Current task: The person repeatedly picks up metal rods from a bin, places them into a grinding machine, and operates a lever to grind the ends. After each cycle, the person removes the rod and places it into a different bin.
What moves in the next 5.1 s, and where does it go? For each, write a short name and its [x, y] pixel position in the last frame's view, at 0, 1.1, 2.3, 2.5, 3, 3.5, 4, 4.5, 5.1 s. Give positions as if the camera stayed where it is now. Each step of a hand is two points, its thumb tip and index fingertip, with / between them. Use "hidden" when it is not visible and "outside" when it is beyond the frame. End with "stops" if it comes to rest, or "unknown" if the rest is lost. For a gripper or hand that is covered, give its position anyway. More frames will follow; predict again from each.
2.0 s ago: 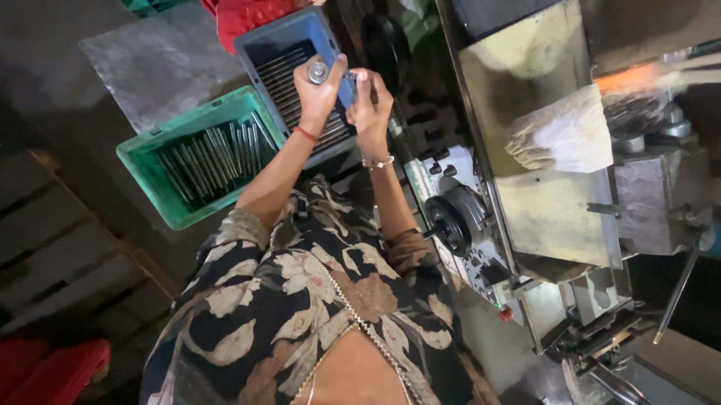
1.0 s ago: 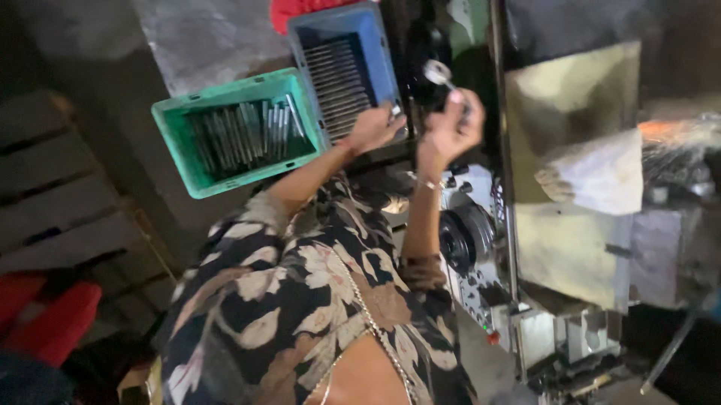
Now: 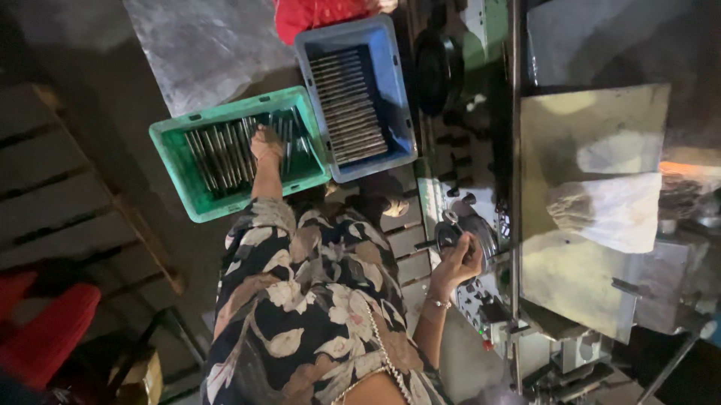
ring-shaped metal clamp: [451, 218] [444, 167] [467, 199] [457, 208] [466, 219] [485, 228] [476, 222] [471, 147] hidden
steel rod: hidden [416, 188] [462, 197] [454, 207] [461, 218] [467, 228] [438, 228] [538, 205] [630, 184]
left hand: [274, 124]/[266, 122] [444, 185]/[455, 164] [477, 221]/[471, 211] [470, 231]/[464, 218] [477, 241]/[471, 231] [489, 239]/[479, 233] [483, 236]/[473, 229] [459, 164]/[463, 152] [689, 186]/[679, 177]
right hand: [467, 236]/[466, 233] [462, 198]/[462, 189] [458, 229]/[477, 229] [452, 238]/[468, 241] [457, 249]/[471, 247] [460, 273]/[464, 275] [463, 265]/[449, 262] [514, 266]/[517, 287] [670, 384]/[651, 383]

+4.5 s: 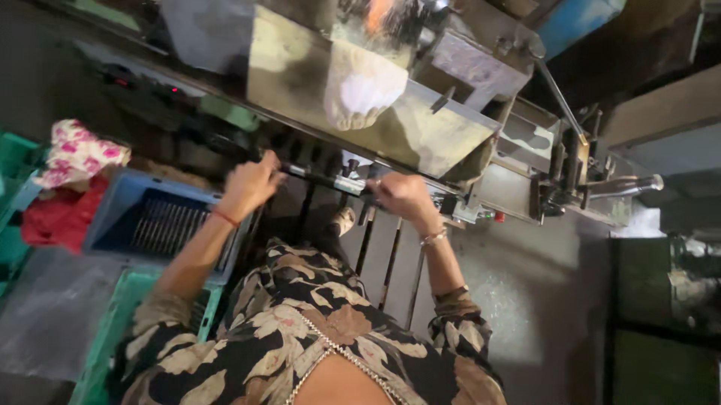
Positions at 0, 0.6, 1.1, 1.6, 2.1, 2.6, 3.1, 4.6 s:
steel tailstock lever: [561, 99] [553, 86] [547, 105] [546, 108] [544, 108] [550, 103] stops
ring-shaped metal clamp: [268, 158] hidden hidden hidden hidden outside outside outside
steel rod: [330, 136] [379, 42] [398, 16] [390, 22] [394, 7] outside outside outside
left hand: [277, 173]/[269, 165] [394, 8]/[385, 10] outside outside outside outside outside outside
right hand: [370, 185]/[390, 192] [577, 101]/[573, 115] [577, 127]/[569, 139] [578, 132]/[568, 149] [574, 137]/[562, 152] [587, 127]/[576, 143] [587, 128]/[577, 142] [569, 149]/[567, 150]

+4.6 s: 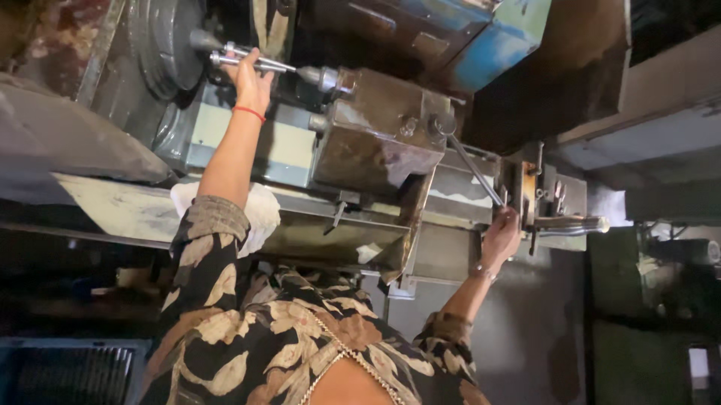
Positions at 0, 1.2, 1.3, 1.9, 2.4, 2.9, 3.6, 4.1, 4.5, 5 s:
ring-shaped metal clamp: [231, 48] [180, 90] [180, 90] hidden hidden hidden hidden hidden hidden hidden
ring-shaped metal clamp: [216, 57] [83, 300] [67, 315] [56, 353] [61, 360] [69, 361] [75, 395] [23, 403] [58, 371] [176, 331]
steel rod: [263, 61] [222, 98] [222, 98] hidden hidden hidden hidden hidden hidden hidden
steel rod: [248, 64] [82, 308] [68, 323] [59, 366] [64, 367] [69, 367] outside [32, 393] [87, 385] hidden
left hand: [258, 37]/[226, 27] [107, 293]/[98, 297] [94, 308]/[82, 312] [84, 349]/[74, 363] [81, 354]/[69, 353] [79, 348]/[84, 349] [89, 381]/outside [35, 367]/[53, 384] [81, 357]/[100, 353] [149, 350]/[145, 347]
right hand: [504, 210]/[504, 207] [226, 383]/[225, 363] outside outside [290, 384]/[301, 384] [163, 341]/[171, 328] [103, 352]/[104, 359] [50, 385]/[45, 383] [81, 360]/[82, 349] [215, 332]/[216, 322]

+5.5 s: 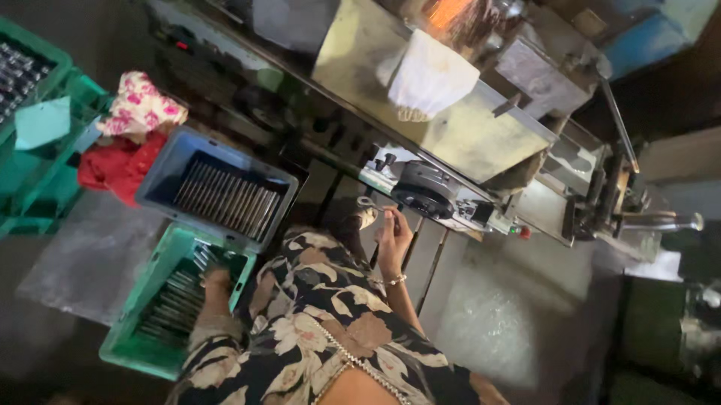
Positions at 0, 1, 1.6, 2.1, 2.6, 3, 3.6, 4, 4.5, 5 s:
steel tailstock lever: [620, 124] [620, 124] [620, 124] [620, 124] [620, 124] [620, 124] [620, 124] [620, 124] [620, 124] [598, 126]
ring-shaped metal clamp: [365, 202] [379, 173] [363, 158] [360, 189] [368, 164] [382, 169] [403, 171] [407, 154] hidden hidden
steel rod: hidden [186, 222] [353, 172] [358, 190] [364, 166] [380, 170] [393, 178] [399, 158] [453, 92] [452, 32]
left hand: [228, 260]/[217, 254] [197, 208]/[193, 205] [363, 170]/[360, 151] [371, 198]/[369, 182] [388, 171]/[380, 170] [407, 178]/[397, 176] [419, 181]/[410, 178] [424, 164]/[413, 163] [492, 62]/[477, 70] outside
right hand: [389, 213]/[384, 209] [403, 184]/[400, 180] [386, 176]/[387, 169] [388, 180]/[381, 196] [389, 185]/[397, 183] [402, 185]/[408, 187] [428, 214]/[424, 221] [427, 191]/[423, 199] [568, 123]/[555, 130] [625, 154]/[615, 164]

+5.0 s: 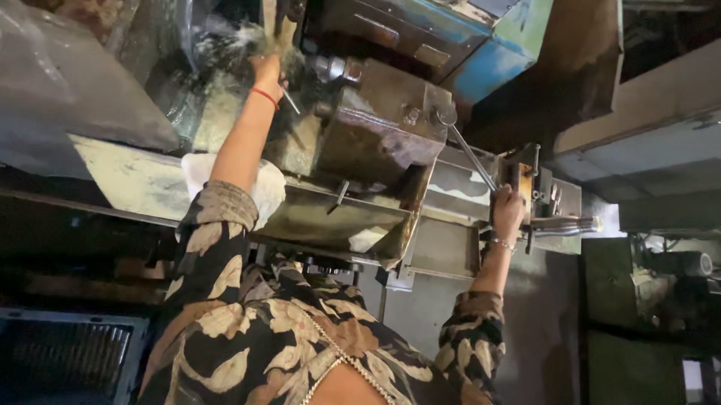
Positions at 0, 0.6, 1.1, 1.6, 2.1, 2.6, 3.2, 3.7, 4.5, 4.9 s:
ring-shaped metal clamp: hidden [243, 36] [256, 34] [245, 43] [231, 45] [229, 43] outside [167, 192] [20, 353] [7, 386]
ring-shaped metal clamp: hidden hidden hidden [257, 44] [243, 38] [241, 38] [237, 39] [232, 40] hidden hidden
steel rod: hidden [270, 47] [277, 60] [275, 61] [260, 53] [261, 51] [257, 28] [164, 197] [26, 351] [6, 390]
steel rod: [287, 98] [279, 86] [290, 75] [284, 63] [275, 53] [276, 52] [271, 51] [265, 50] hidden hidden
left hand: [281, 36]/[272, 36] [273, 36]/[269, 36] [291, 38]/[279, 31] [284, 41]/[258, 28] [268, 31]/[238, 25] [265, 24]/[236, 20] outside/[240, 9] [191, 188]/[186, 190] [30, 320]/[46, 343] [13, 357]/[16, 385]
right hand: [505, 182]/[501, 190] [509, 187]/[501, 199] [519, 181]/[510, 190] [518, 182]/[511, 192] [514, 187]/[507, 195] [505, 204]/[505, 210] [426, 279]/[419, 282] [404, 273]/[393, 273] [49, 328]/[50, 340] [25, 351]/[30, 358]

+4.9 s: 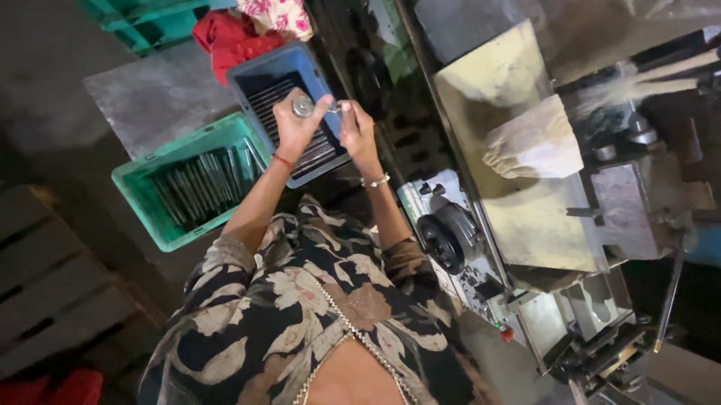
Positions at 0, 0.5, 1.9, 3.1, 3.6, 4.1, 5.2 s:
green plastic bin of rods: [194, 182] [194, 182] [206, 185] [160, 110] [199, 151] [210, 149] [210, 149]
ring-shaped metal clamp: [304, 107] [298, 105] [399, 164] [408, 189] [385, 183] [390, 191] [397, 196]
left hand: [327, 96]/[307, 112] [318, 90]/[309, 111] [219, 206]/[217, 212] [255, 155]/[236, 145] [262, 193]/[263, 190] [260, 176]/[254, 173] [261, 155]/[255, 142]
right hand: [344, 100]/[332, 106] [331, 104]/[328, 99] [418, 179]/[416, 175] [424, 202]/[423, 197] [403, 195]/[402, 191] [405, 203]/[405, 198] [407, 213]/[409, 208]

